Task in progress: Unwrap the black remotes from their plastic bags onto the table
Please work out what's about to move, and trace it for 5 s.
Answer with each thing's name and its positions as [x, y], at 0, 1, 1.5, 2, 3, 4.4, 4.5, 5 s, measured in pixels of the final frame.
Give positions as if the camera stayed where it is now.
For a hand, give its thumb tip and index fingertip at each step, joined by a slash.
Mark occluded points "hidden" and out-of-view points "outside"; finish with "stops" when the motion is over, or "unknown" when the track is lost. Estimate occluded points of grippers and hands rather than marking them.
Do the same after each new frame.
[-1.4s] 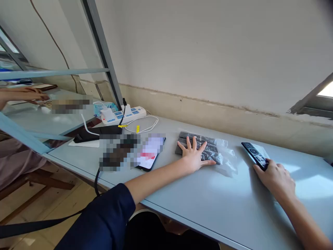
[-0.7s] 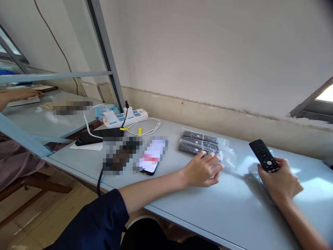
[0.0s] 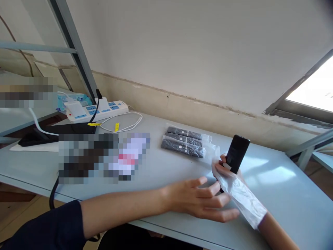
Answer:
black remote control: [234, 160] [229, 158] [225, 154] [210, 157] [241, 174] [201, 173] [202, 173] [218, 154]
clear plastic bag: [239, 194] [195, 152] [189, 143] [182, 154] [182, 155] [178, 163] [179, 162] [198, 152]
left hand: [214, 214]/[225, 216] [193, 152]/[210, 145] [188, 140]/[198, 130] [190, 159]/[191, 163] [204, 165]/[198, 163] [195, 166]/[197, 163] [196, 165]/[201, 162] [187, 154]/[193, 143]
right hand: [216, 163]/[225, 162] [229, 154]/[227, 158] [222, 160]/[220, 147] [223, 165]/[218, 155] [258, 152]/[252, 162] [210, 175]/[198, 160] [211, 174]/[198, 160] [245, 148]/[223, 151]

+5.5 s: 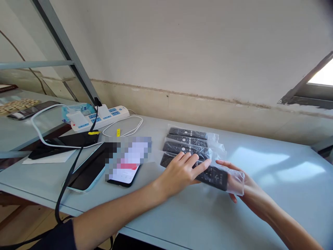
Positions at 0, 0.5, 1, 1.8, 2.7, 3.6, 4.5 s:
black remote control: [198, 172] [187, 171] [186, 163] [191, 158] [191, 158] [191, 158] [194, 162]
clear plastic bag: [204, 173] [200, 175] [196, 164] [200, 160] [200, 160] [200, 160] [205, 166]
left hand: [204, 176]/[208, 160] [207, 185]/[213, 164] [199, 170]/[196, 149] [174, 145]/[174, 132] [164, 149]/[168, 141] [158, 143]/[164, 138] [202, 182]/[205, 166]
right hand: [223, 173]/[212, 163] [216, 170]/[212, 166] [235, 155]/[226, 152] [232, 148]/[225, 143] [227, 155]/[226, 146] [229, 153]/[226, 146] [235, 148]/[231, 139]

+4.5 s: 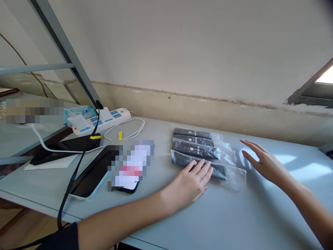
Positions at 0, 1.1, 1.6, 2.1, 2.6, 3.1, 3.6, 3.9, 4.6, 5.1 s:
black remote control: [199, 167] [202, 193] [194, 169] [190, 164] [195, 168] [231, 152] [233, 151] [257, 141] [193, 146] [193, 144]
clear plastic bag: [209, 170] [212, 190] [201, 165] [198, 161] [202, 167] [216, 157] [214, 158] [225, 176] [228, 197] [227, 186]
black remote control: [194, 149] [231, 160] [263, 165] [268, 171] stops
clear plastic bag: [201, 151] [240, 170] [270, 177] [276, 181] stops
bunch of bagged black remotes: [196, 137] [245, 156] [276, 163] [296, 176] stops
left hand: [208, 187]/[210, 171] [212, 207]/[208, 185] [198, 176]/[196, 161] [195, 171]/[197, 155] [199, 174]/[204, 157] [190, 165]/[193, 157] [189, 169]/[200, 159] [190, 171]/[200, 171] [201, 186]/[204, 183] [206, 183]/[206, 167]
right hand: [241, 151]/[236, 142] [216, 153]/[223, 140] [243, 150]/[260, 148] [224, 158]/[218, 157] [221, 164]/[214, 167] [251, 137]/[248, 145] [258, 133]/[256, 143] [288, 138]/[289, 145] [214, 161]/[208, 147] [212, 170]/[211, 169]

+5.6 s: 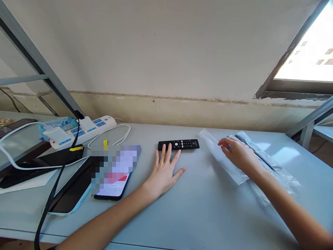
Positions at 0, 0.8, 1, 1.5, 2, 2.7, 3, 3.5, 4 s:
black remote control: [241, 158] [242, 157] [241, 157] [229, 150] [207, 201] [177, 164] [174, 158] [175, 161] [175, 165]
clear plastic bag: [248, 167] [249, 169] [248, 168] [233, 162] [213, 207] [186, 163] [183, 155] [183, 158] [183, 162]
left hand: [185, 168]/[180, 150] [183, 161]/[177, 146] [184, 161]/[177, 146] [181, 161]/[176, 143] [192, 176]/[204, 168] [181, 168]/[175, 159] [187, 167]/[171, 156] [187, 166]/[173, 157] [187, 170]/[177, 161]
right hand: [222, 146]/[218, 147] [227, 148]/[228, 146] [228, 151]/[229, 150] [223, 140]/[225, 130] [189, 169]/[185, 169] [222, 149]/[217, 149] [210, 145]/[213, 150] [207, 156]/[203, 160] [204, 158]/[200, 164]

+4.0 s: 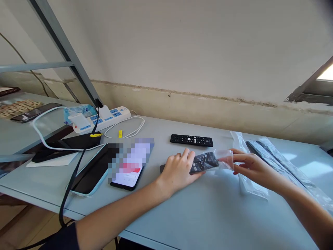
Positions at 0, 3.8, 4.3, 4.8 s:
black remote control: [190, 165] [192, 173] [194, 172] [195, 171]
clear plastic bag: [200, 162] [201, 172] [203, 169] [205, 169]
left hand: [201, 171]/[190, 160] [197, 182]/[193, 165] [199, 182]/[197, 161] [201, 182]/[199, 161]

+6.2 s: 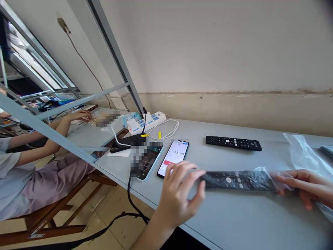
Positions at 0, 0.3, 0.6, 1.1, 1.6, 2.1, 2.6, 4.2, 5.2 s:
black remote control: [237, 180] [235, 182] [237, 183] [237, 183] [237, 183] [237, 183] [235, 181] [237, 178] [278, 154]
clear plastic bag: [248, 180] [245, 182] [247, 183] [248, 183] [247, 183] [247, 183] [244, 181] [252, 181] [298, 237]
left hand: [199, 178]/[204, 173] [149, 176]/[154, 171] [145, 174]/[146, 169] [147, 173]/[145, 166] [145, 173]/[145, 167] [147, 173]/[146, 165] [185, 189]/[189, 191] [246, 183]/[257, 172] [264, 211]/[261, 199]

